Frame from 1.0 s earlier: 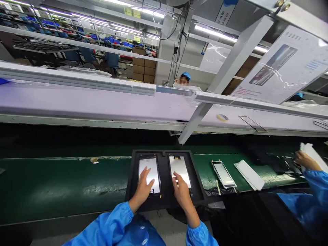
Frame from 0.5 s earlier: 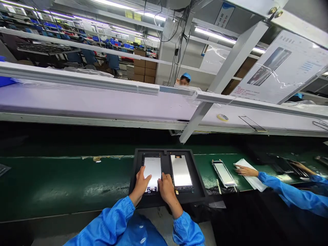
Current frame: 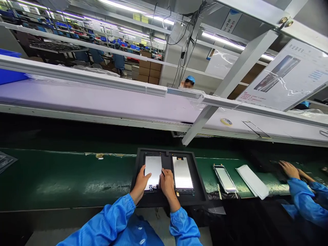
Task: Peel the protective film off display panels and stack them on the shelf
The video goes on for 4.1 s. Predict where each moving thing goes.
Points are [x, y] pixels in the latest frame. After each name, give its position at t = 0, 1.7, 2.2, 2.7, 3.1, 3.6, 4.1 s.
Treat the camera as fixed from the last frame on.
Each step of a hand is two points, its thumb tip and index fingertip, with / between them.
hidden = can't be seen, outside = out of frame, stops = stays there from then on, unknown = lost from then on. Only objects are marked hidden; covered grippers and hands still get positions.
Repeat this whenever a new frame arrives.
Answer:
glossy black display panel: hidden [23, 129] [37, 136] [58, 147] [112, 166] [155, 199] [153, 190]
left hand: [150, 173]/[146, 165] [35, 131]/[40, 129] unknown

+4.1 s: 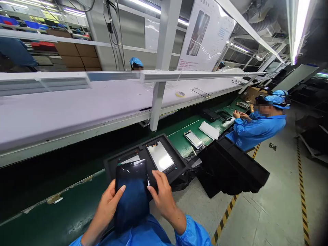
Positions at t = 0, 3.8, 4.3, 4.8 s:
glossy black display panel: [132, 195] [161, 156] stops
glossy black display panel: hidden outside [33, 221] [129, 189]
right hand: [150, 187]/[150, 172] outside [42, 226]/[63, 197] [139, 189]/[142, 178]

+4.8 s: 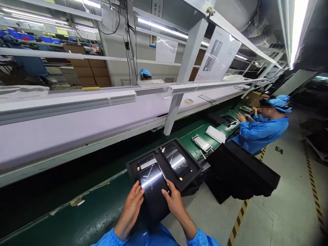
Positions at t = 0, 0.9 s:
glossy black display panel: [154, 190] [158, 178]
left hand: [143, 187]/[141, 180] [145, 176]/[140, 170]
right hand: [163, 190]/[163, 180] [166, 178]/[165, 168]

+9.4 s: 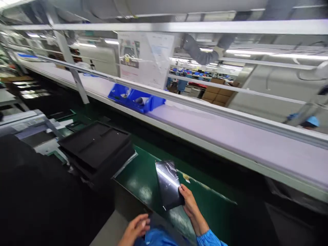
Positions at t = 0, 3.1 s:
glossy black display panel: [169, 184] outside
right hand: [179, 186]/[175, 186] outside

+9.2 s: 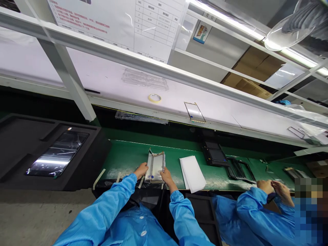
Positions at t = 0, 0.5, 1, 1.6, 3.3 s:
black-bordered clear glass panel: [150, 167] [142, 169] [138, 173] [136, 176] [123, 179]
left hand: [151, 165]/[151, 167] [142, 168]/[141, 169] [137, 175]/[135, 173] [133, 172]/[136, 174] [115, 176]/[122, 173]
right hand: [160, 172]/[160, 169] [162, 171]/[162, 169] [158, 172]/[160, 165] [134, 195]/[129, 186] [153, 177]/[154, 175]

